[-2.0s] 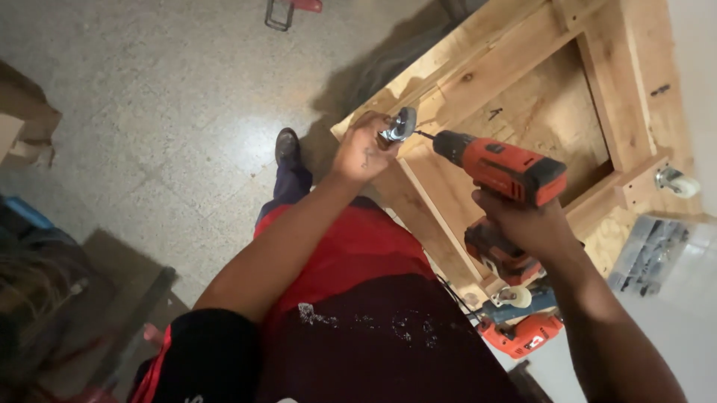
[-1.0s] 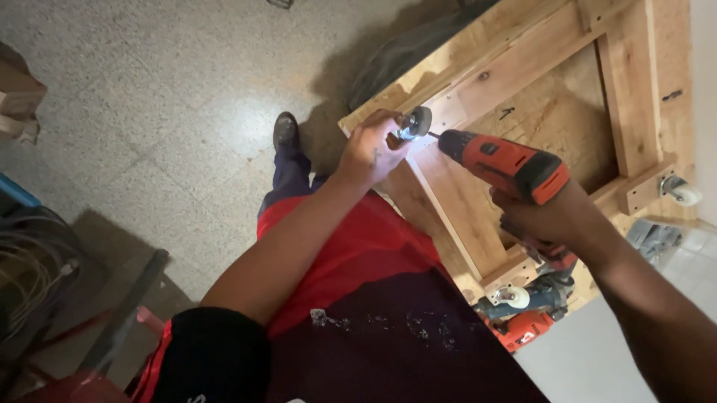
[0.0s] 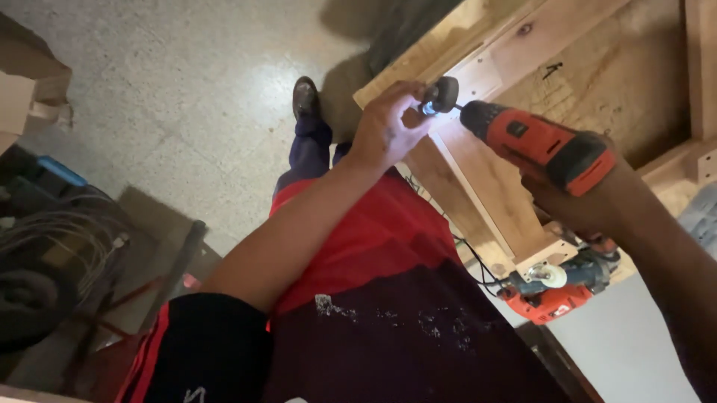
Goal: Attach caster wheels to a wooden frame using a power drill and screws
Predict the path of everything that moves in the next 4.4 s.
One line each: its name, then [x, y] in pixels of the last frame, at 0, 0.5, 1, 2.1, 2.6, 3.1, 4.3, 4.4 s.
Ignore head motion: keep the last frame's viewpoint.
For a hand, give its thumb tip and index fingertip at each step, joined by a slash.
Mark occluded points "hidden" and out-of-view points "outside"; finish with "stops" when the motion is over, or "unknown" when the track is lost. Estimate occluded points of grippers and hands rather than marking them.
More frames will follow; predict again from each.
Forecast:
orange and black cordless drill: [540, 148] [530, 152] [522, 155] [705, 192] [688, 187] [675, 194] stops
orange corded drill: [553, 303] [553, 303] [553, 303] [553, 303] [553, 303] [553, 303] [556, 276] [570, 243]
grey swivel caster wheel: [440, 97] [439, 102] [437, 104] [450, 103] [454, 108] [442, 104] stops
left hand: [434, 118]/[429, 101] [436, 121]/[430, 103] [434, 125]/[432, 106] [441, 123]/[435, 103] [438, 129]/[436, 111] [412, 116]/[421, 97] [502, 62]/[499, 64] [500, 47]/[511, 62]
right hand: [528, 181]/[515, 142] [529, 181]/[520, 167] [540, 178]/[542, 176] [665, 163]/[653, 182] [655, 160]/[671, 154] [589, 359]/[545, 325] [522, 354]/[556, 324] [608, 338]/[670, 264]

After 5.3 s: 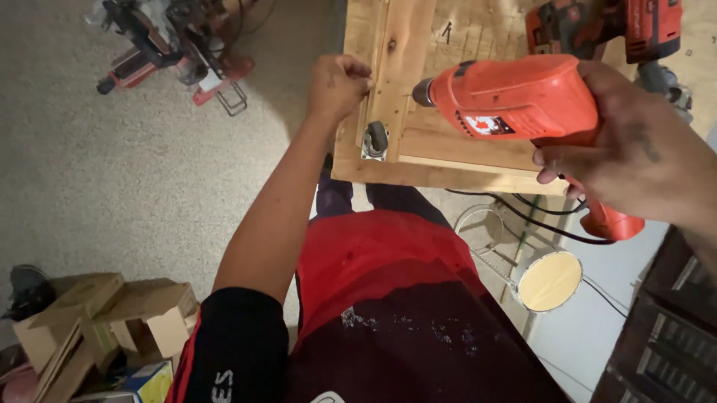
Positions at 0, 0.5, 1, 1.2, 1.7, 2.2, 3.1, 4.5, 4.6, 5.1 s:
orange and black cordless drill: [633, 27] [633, 27] [633, 27] [633, 27] [633, 27] [633, 27] [633, 27] [633, 27] [633, 27] outside
orange corded drill: [521, 101] [484, 102] [473, 98] [489, 103] [472, 109] [443, 117] outside [688, 190] stops
left hand: [373, 84]/[372, 75] [369, 84]/[374, 77] [365, 82]/[377, 81] [374, 87]/[380, 82] [367, 86]/[376, 85] [373, 88]/[379, 83] [400, 76]/[412, 77] [428, 95]/[422, 89] [412, 99]/[411, 92] [419, 92]/[414, 86]
right hand: [537, 156]/[540, 84] [523, 156]/[517, 89] [511, 152]/[495, 84] [523, 162]/[511, 78] [508, 162]/[499, 80] [492, 159]/[476, 84] outside [686, 129]/[705, 119] [655, 98]/[685, 56] [620, 8]/[622, 11]

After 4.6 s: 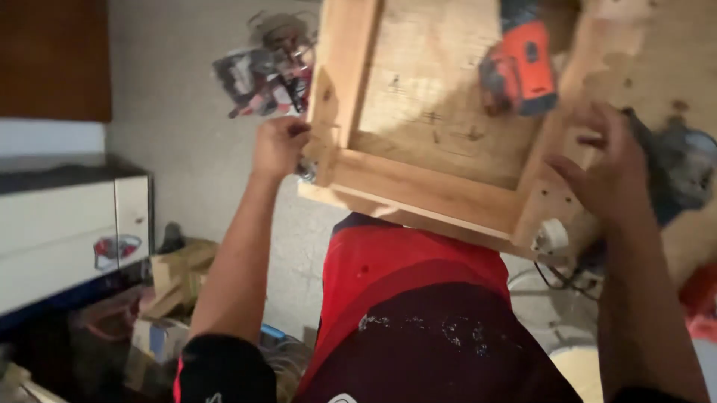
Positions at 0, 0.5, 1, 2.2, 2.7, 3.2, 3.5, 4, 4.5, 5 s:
orange and black cordless drill: [521, 67] [518, 46] [388, 155] [527, 258] [513, 242] [508, 234] [479, 230] [389, 204] [315, 163] [295, 148]
left hand: [306, 136]/[309, 131] [318, 132]/[309, 126] [311, 135]/[315, 131] [374, 112]/[378, 115] [325, 139]/[326, 140] [322, 141]/[324, 139] [329, 166]/[334, 163] [311, 135]/[314, 129] [276, 132]/[274, 136] [306, 138]/[310, 116]
right hand: [550, 157]/[592, 113] [484, 65]/[489, 67] [364, 170]/[374, 177] [474, 264]/[496, 265] [474, 256]/[492, 247] [463, 246]/[482, 239] [441, 248]/[459, 238] [358, 237]/[379, 236] [290, 186]/[308, 166] [271, 172]/[287, 175]

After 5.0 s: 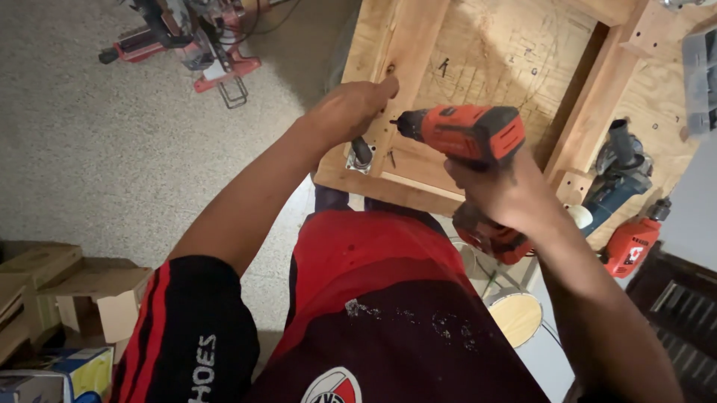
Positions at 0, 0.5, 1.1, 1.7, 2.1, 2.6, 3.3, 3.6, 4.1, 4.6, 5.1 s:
orange and black cordless drill: [465, 137] [445, 121] [433, 120] [433, 124] [432, 122] [433, 127] [458, 109] [519, 152] [526, 218] [523, 223] [517, 224]
black screw: [392, 158] [392, 158] [392, 158] [392, 158] [392, 158] [392, 158] [392, 158] [398, 156] [408, 152] [411, 156] [418, 168]
left hand: [375, 117]/[390, 91] [376, 115]/[387, 99] [361, 111]/[383, 98] [448, 100]/[468, 114] [437, 94]/[455, 111] [435, 95]/[461, 109] [387, 108]/[385, 114] [397, 178]/[393, 187] [414, 147]/[419, 138] [424, 152]/[421, 143] [398, 149]/[396, 152]
right hand: [437, 165]/[452, 169] [421, 149]/[437, 161] [440, 150]/[436, 155] [435, 149]/[433, 146] [432, 143]/[433, 135] [425, 140]/[434, 151] [458, 148]/[449, 136] [500, 179]/[495, 153] [509, 216]/[518, 221] [492, 227]/[500, 234] [483, 242]/[493, 255]

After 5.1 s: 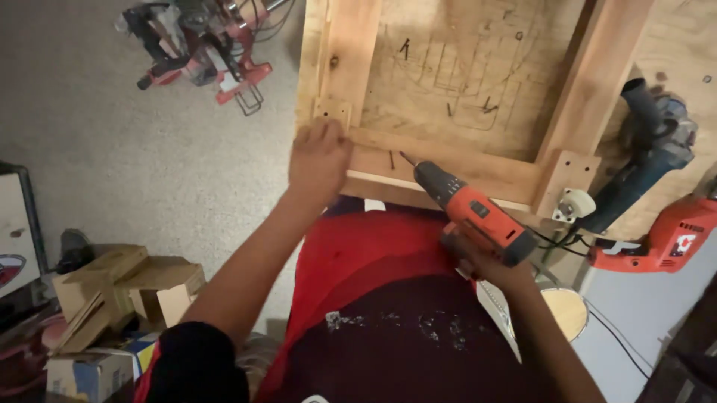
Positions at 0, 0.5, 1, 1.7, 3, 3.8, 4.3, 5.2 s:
orange and black cordless drill: [477, 217] [489, 221] [560, 246] [491, 210] [498, 220] [508, 204] [461, 179] [347, 107]
black screw: [449, 110] [449, 110] [430, 127] [393, 158] hidden [378, 128] [342, 133] hidden
left hand: [343, 145]/[343, 148] [346, 155]/[349, 154] [457, 107]/[454, 112] [389, 163]/[401, 150] [405, 108]/[398, 115] [392, 137]/[398, 135] [352, 138]/[356, 136] [337, 113]/[344, 109]
right hand: [436, 239]/[452, 252] [454, 236]/[462, 240] [512, 251]/[520, 254] [465, 232]/[473, 233] [455, 242]/[484, 232] [459, 231]/[470, 228] [424, 221]/[444, 208] [329, 150]/[366, 136]

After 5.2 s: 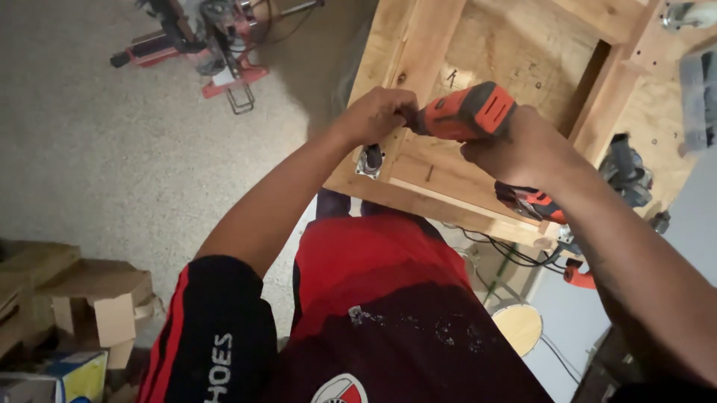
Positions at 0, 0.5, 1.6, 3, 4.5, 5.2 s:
orange and black cordless drill: [470, 116] [460, 119] [470, 128] [496, 110] [465, 128] [458, 127]
left hand: [407, 123]/[418, 119] [409, 119]/[420, 116] [353, 167]/[359, 142] [352, 168]/[359, 144] stops
right hand: [451, 152]/[474, 144] [454, 161]/[472, 153] [473, 157]/[468, 153] [491, 140]/[479, 134] [459, 155]/[452, 140] [452, 151]/[427, 134]

